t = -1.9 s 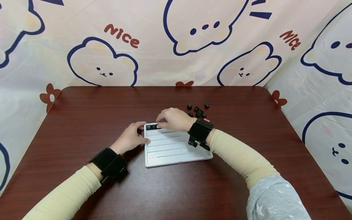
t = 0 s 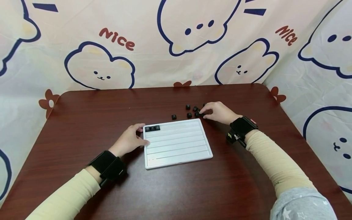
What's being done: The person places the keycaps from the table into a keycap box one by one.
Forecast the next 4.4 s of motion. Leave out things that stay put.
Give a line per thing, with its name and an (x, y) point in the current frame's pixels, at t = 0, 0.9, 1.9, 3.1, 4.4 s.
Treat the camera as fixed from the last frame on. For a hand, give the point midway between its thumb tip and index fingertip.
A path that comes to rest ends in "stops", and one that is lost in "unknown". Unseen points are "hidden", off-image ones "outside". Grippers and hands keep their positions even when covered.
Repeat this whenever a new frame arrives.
black keycap: (201, 116) (204, 115) (205, 115) (204, 115) (185, 122)
right hand: (208, 116) (209, 117) (209, 117) (208, 117) (189, 125)

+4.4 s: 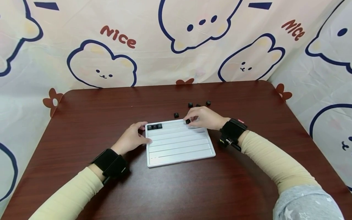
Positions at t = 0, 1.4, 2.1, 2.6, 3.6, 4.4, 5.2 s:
black keycap: (188, 121) (177, 122) (170, 123) (166, 123) (165, 124) stops
right hand: (192, 124) (182, 125) (174, 126) (170, 126) (170, 128) (173, 126) (172, 125)

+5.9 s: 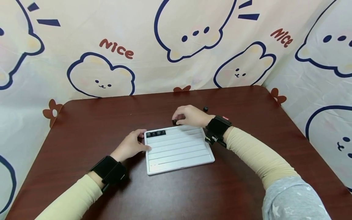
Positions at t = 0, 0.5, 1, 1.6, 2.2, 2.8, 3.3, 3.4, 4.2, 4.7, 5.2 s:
black keycap: (205, 109) (205, 109) (205, 109) (205, 109) (206, 110) (206, 112) (207, 113) (207, 113) (204, 118) (198, 120) (191, 122)
right hand: (181, 122) (194, 112) (204, 108) (211, 109) (211, 111) (210, 113) (213, 114) (213, 115) (209, 119) (204, 121) (195, 124)

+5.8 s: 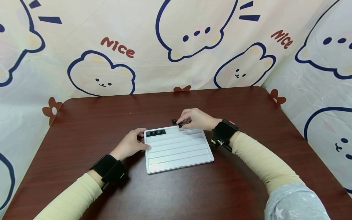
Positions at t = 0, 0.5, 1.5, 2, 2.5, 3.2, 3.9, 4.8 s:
black keycap: (180, 125) (176, 126) (171, 128) (169, 130) stops
right hand: (185, 127) (181, 128) (177, 131) (174, 132) (173, 132) (173, 131) (174, 131) (185, 117)

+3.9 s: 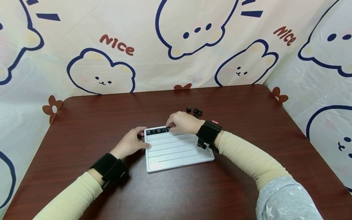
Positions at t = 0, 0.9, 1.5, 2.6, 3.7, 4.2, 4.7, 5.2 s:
right hand: (175, 130) (185, 116) (200, 114) (206, 116) (208, 118) (207, 119) stops

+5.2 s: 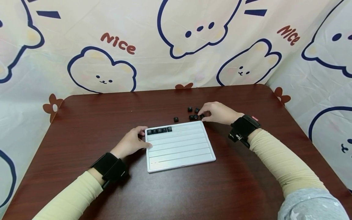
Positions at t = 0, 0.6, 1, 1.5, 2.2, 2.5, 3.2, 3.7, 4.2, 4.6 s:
black keycap: (201, 117) (195, 119) (192, 121) (186, 124) (179, 126) (177, 127) (174, 128) stops
right hand: (206, 119) (201, 121) (196, 124) (191, 126) (185, 128) (182, 129) (180, 130) (180, 130) (179, 129) (187, 117)

